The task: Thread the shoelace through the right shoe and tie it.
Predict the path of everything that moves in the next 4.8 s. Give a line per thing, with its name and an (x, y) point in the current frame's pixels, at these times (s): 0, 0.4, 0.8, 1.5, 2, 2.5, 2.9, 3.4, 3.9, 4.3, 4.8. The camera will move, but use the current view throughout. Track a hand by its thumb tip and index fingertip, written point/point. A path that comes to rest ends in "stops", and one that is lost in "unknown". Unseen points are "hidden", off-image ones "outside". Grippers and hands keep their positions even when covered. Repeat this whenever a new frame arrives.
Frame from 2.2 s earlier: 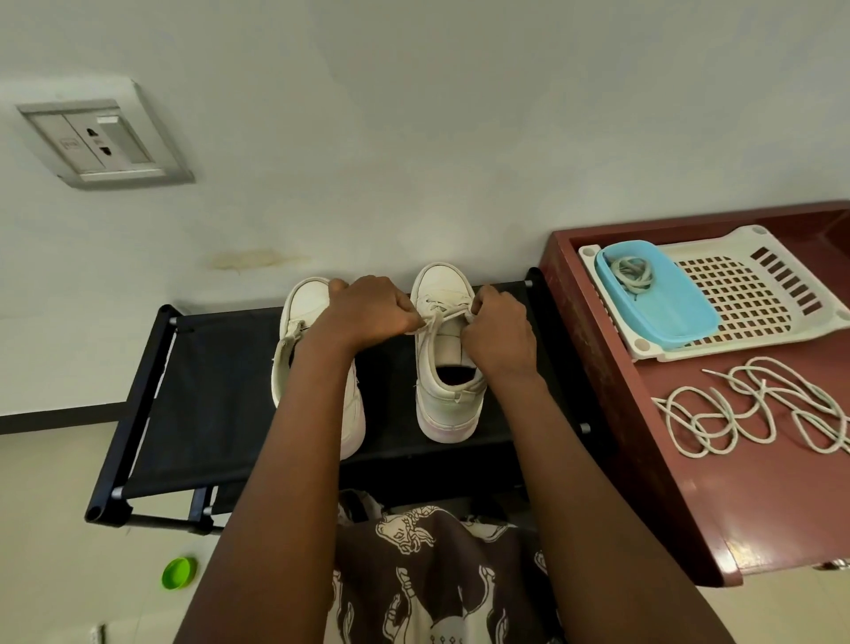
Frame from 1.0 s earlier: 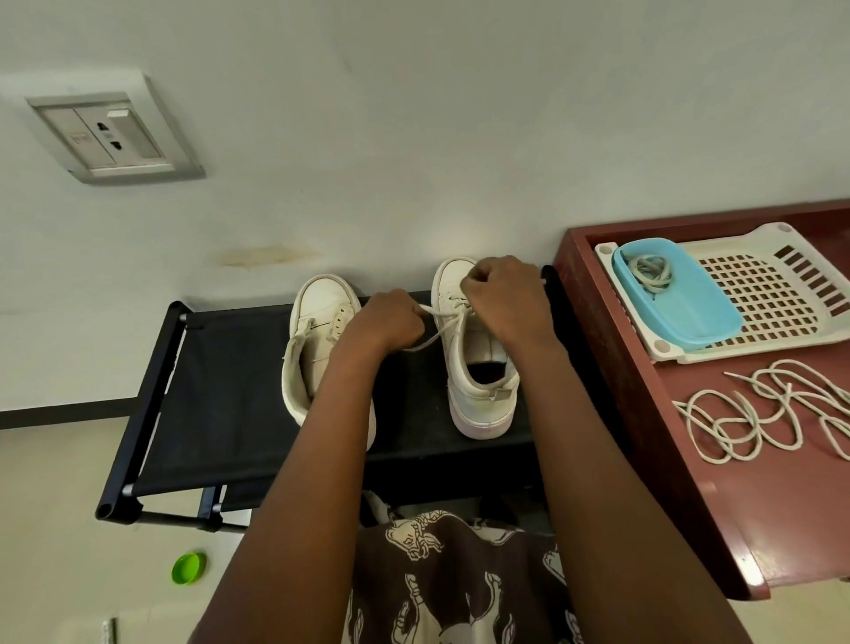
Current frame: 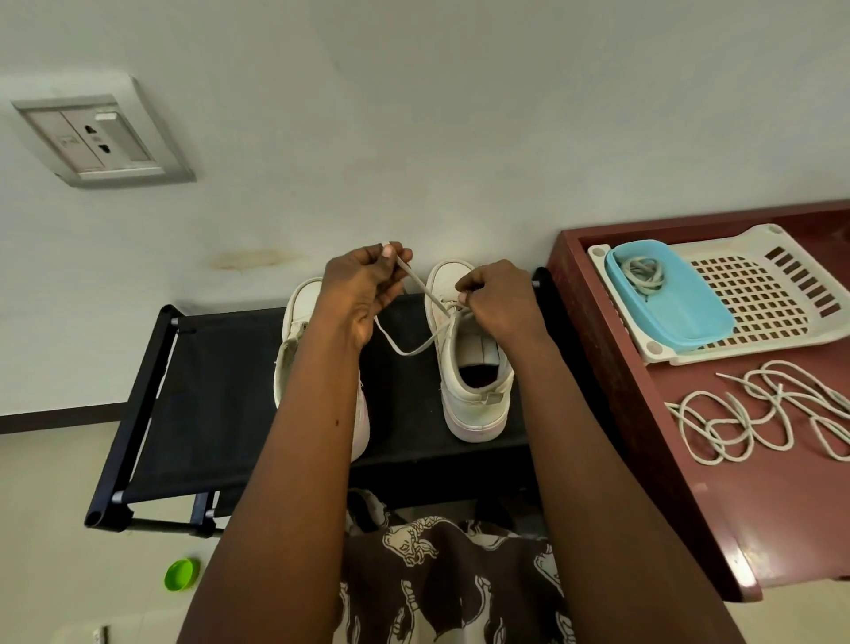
white sneaker: (469, 353) (464, 356) (464, 356) (464, 356) (469, 352) (475, 354) (476, 354) (476, 354) (471, 352) (448, 354) (444, 355)
white shoelace: (428, 295) (420, 263) (391, 243) (370, 284) (434, 322) (486, 307) (489, 308) (492, 307) (485, 309) (477, 313) (473, 315)
left hand: (394, 248)/(403, 246) (377, 176)/(389, 167) (357, 165)/(370, 157) (349, 153)/(353, 121) (450, 275)/(458, 264) (486, 306)/(484, 313) (488, 306)/(485, 313) (489, 309)/(491, 323) (481, 302)/(477, 303) (470, 305)/(465, 306) (449, 311)/(449, 307)
right hand: (471, 293)/(458, 284) (438, 250)/(437, 240) (397, 248)/(391, 241) (398, 300)/(387, 295) (480, 312)/(489, 315) (508, 312)/(498, 318) (505, 310)/(496, 314) (510, 309)/(501, 314) (502, 319)/(491, 312) (488, 323)/(478, 325) (550, 287)/(542, 276)

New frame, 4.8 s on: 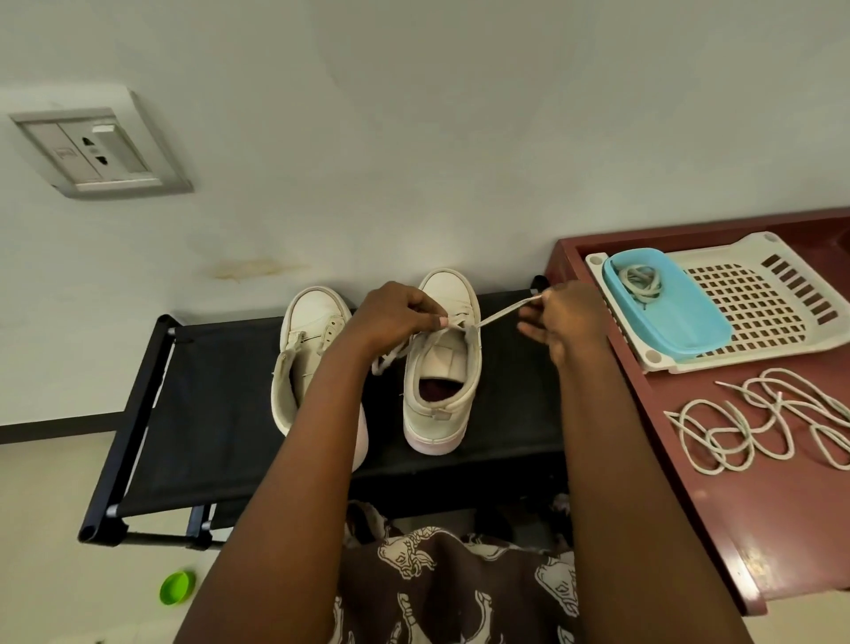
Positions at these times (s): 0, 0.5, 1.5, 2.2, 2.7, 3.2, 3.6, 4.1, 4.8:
white shoelace: (471, 324) (450, 325) (469, 323) (455, 317) (461, 324) stops
left hand: (447, 320)/(447, 316) (411, 312)/(421, 301) (434, 301)/(395, 316) (421, 279)/(411, 305) (406, 327)/(423, 317) (434, 326)/(432, 314) (430, 316)/(440, 315) (435, 311)/(438, 314) (424, 306)/(438, 299)
right hand: (548, 295)/(540, 284) (507, 321)/(513, 345) (550, 281)/(543, 278) (461, 324)/(469, 328) (534, 318)/(522, 316) (469, 319)/(470, 324) (494, 306)/(481, 317) (460, 325)/(458, 323) (490, 312)/(477, 323)

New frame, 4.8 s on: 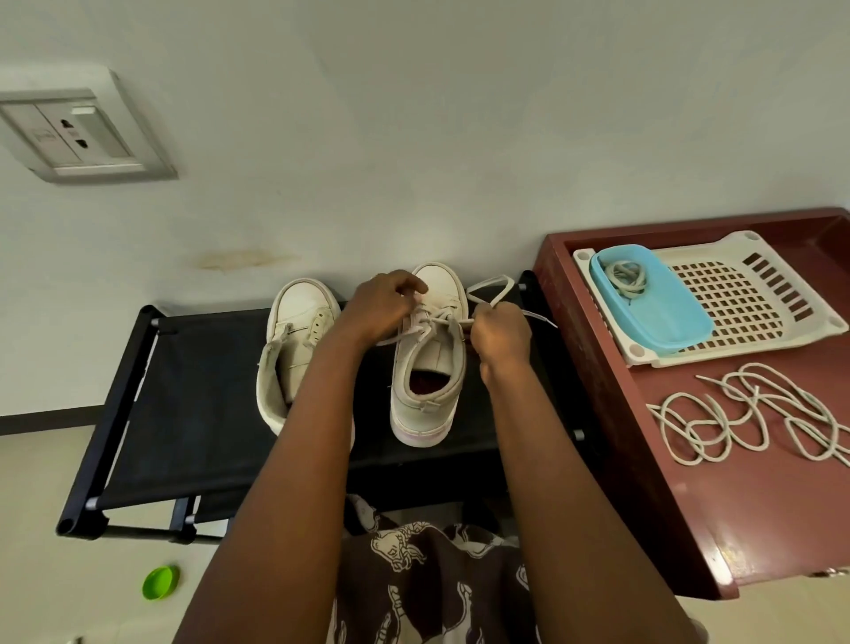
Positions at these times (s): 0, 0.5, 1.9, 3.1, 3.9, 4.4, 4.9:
white shoelace: (450, 317) (446, 316) (444, 314) (436, 293) (434, 279) (426, 317) (473, 316)
left hand: (413, 299)/(427, 292) (413, 329)/(404, 341) (418, 305)/(401, 331) (423, 262)/(435, 261) (413, 235)/(420, 223) (425, 278)/(426, 282) (460, 314)/(466, 314)
right hand: (478, 306)/(466, 316) (473, 302)/(476, 310) (481, 292)/(496, 307) (486, 212)/(479, 230) (483, 235)/(492, 228) (443, 335)/(463, 329) (491, 331)/(478, 327)

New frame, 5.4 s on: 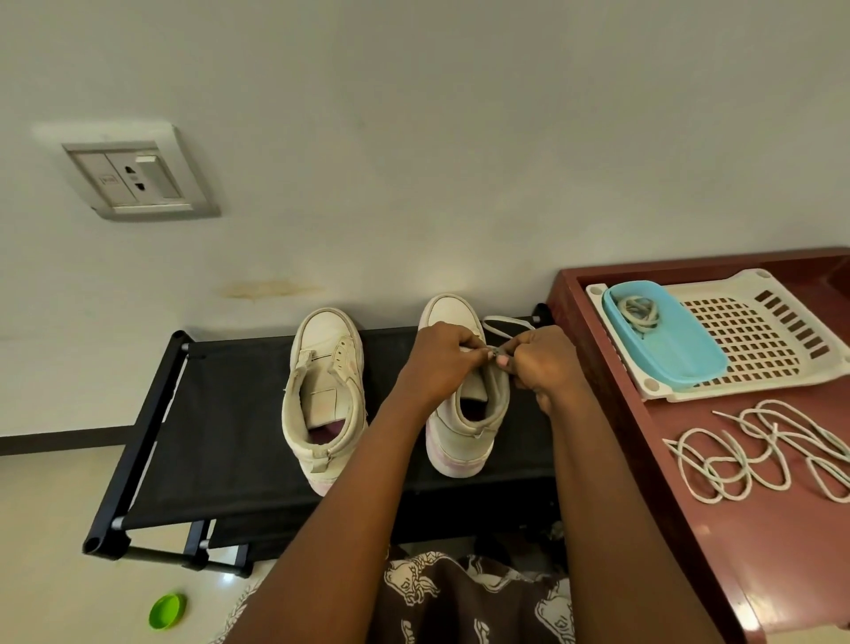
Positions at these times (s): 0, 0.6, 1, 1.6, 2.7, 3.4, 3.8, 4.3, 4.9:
left hand: (489, 346)/(487, 343) (483, 343)/(476, 343) (481, 349)/(474, 350) (474, 356)/(474, 348) (446, 336)/(451, 323) (438, 342)/(449, 326) (440, 358)/(448, 340) (450, 341)/(456, 335) (458, 348)/(466, 340)
right hand: (504, 358)/(491, 355) (486, 348)/(485, 353) (486, 351)/(484, 352) (577, 338)/(575, 333) (558, 343)/(536, 344) (535, 353)/(525, 344) (479, 348)/(485, 348) (484, 337)/(483, 345) (480, 332)/(481, 339)

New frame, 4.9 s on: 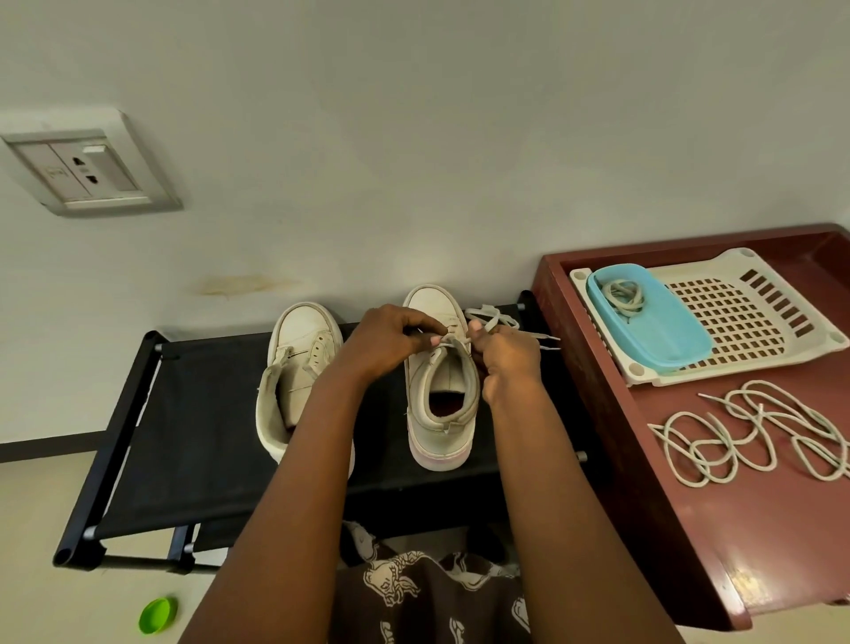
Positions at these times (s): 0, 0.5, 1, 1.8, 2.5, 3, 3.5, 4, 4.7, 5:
white shoelace: (465, 333) (463, 333) (459, 338) (470, 346) (477, 353) (460, 344) (456, 339) (475, 320) (525, 316) (530, 315)
left hand: (438, 339)/(447, 330) (449, 338)/(449, 335) (433, 334)/(435, 340) (455, 343)/(456, 339) (446, 348)/(455, 339) (449, 346)/(453, 336) (451, 347)/(457, 340) (484, 302)/(489, 289) (515, 322)/(519, 315) (512, 315)/(515, 309)
right hand: (461, 322)/(462, 329) (458, 324)/(466, 337) (476, 340)/(478, 334) (500, 364)/(481, 349) (530, 398)/(549, 400) (453, 328)/(470, 352) (446, 333)/(452, 334) (494, 272)/(495, 267) (606, 177)/(606, 180) (658, 100)/(661, 90)

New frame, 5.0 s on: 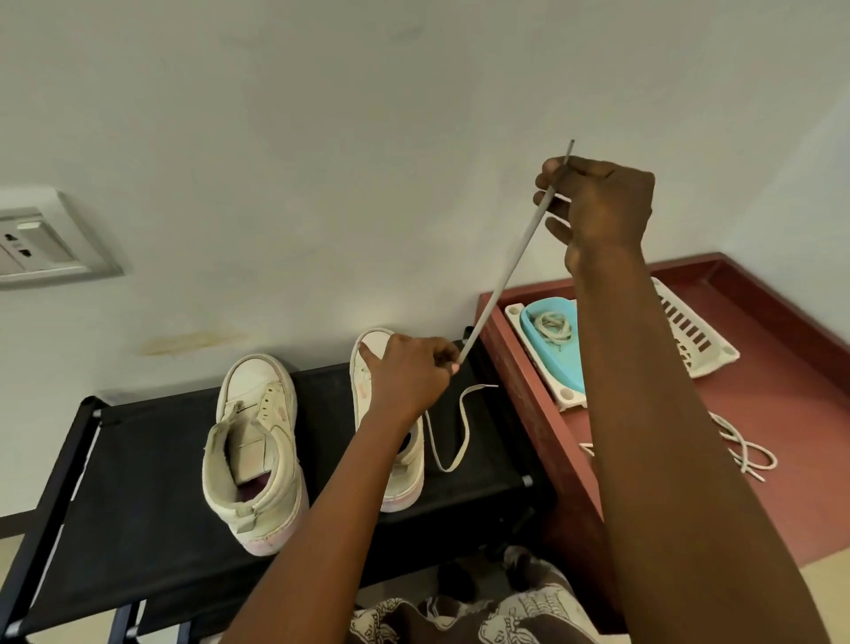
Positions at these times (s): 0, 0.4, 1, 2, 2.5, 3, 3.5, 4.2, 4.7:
white shoelace: (465, 353) (428, 372) (381, 385) (367, 393) (373, 388) (367, 395) (368, 394) (371, 391) (374, 391)
left hand: (452, 353)/(455, 348) (362, 368)/(364, 365) (369, 394)/(368, 403) (361, 395)/(365, 399) (366, 394)/(373, 399) (286, 366)/(290, 364) (294, 356)/(300, 354) (309, 377)/(310, 378) (335, 384)/(342, 365)
right hand: (545, 171)/(544, 166) (469, 274)/(446, 258) (393, 384)/(388, 375) (377, 437)/(380, 420) (387, 391)/(388, 394) (424, 385)/(402, 375) (449, 375)/(435, 366) (394, 397)/(411, 388) (390, 398)/(397, 366)

